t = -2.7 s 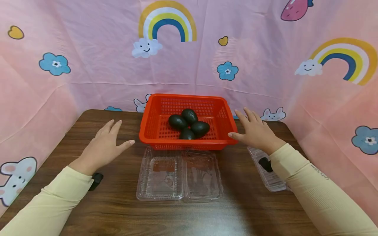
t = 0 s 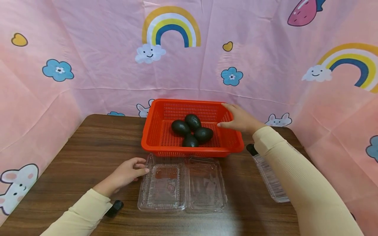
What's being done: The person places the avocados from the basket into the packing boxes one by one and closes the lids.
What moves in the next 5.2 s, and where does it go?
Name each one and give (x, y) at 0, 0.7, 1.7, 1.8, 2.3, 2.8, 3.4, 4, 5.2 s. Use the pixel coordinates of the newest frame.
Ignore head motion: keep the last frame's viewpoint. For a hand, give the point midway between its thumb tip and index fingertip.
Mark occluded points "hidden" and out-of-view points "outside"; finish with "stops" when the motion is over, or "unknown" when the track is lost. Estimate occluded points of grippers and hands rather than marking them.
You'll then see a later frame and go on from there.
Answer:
right hand: (214, 114) (209, 112) (201, 114) (201, 114) (200, 113) (200, 113) (200, 117) (199, 126) (197, 131)

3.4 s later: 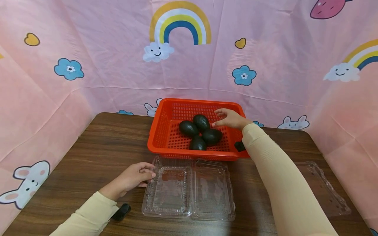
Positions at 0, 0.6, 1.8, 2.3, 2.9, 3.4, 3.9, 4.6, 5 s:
dark green avocado: (212, 136) (212, 136) (211, 136) (211, 136) (211, 137) (213, 134) (212, 130) (213, 123) (211, 123)
right hand: (208, 119) (207, 128) (205, 133) (204, 134) (205, 138) (206, 134) (206, 130) (206, 123) (205, 124)

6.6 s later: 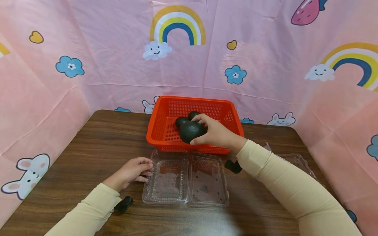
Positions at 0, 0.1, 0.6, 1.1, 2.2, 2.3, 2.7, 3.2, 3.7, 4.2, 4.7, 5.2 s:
dark green avocado: (192, 132) (190, 134) (180, 150) (175, 160) (168, 167) (167, 168) stops
right hand: (186, 133) (184, 135) (174, 151) (168, 160) (161, 167) stops

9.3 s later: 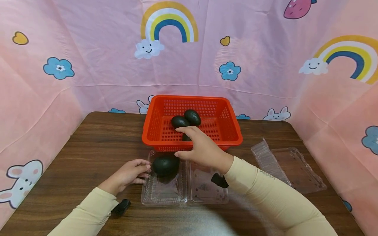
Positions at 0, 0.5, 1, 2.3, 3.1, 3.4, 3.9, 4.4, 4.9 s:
right hand: (170, 142) (179, 128) (188, 115) (190, 95) (189, 95) (189, 96) (190, 97) (190, 99) (189, 101)

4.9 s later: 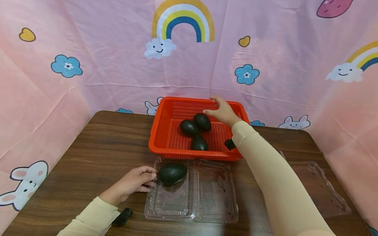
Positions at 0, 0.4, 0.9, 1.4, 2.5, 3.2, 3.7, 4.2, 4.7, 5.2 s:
right hand: (201, 104) (200, 108) (199, 110) (198, 112) (197, 118) (196, 120) (196, 119) (198, 121) (200, 122) (202, 119)

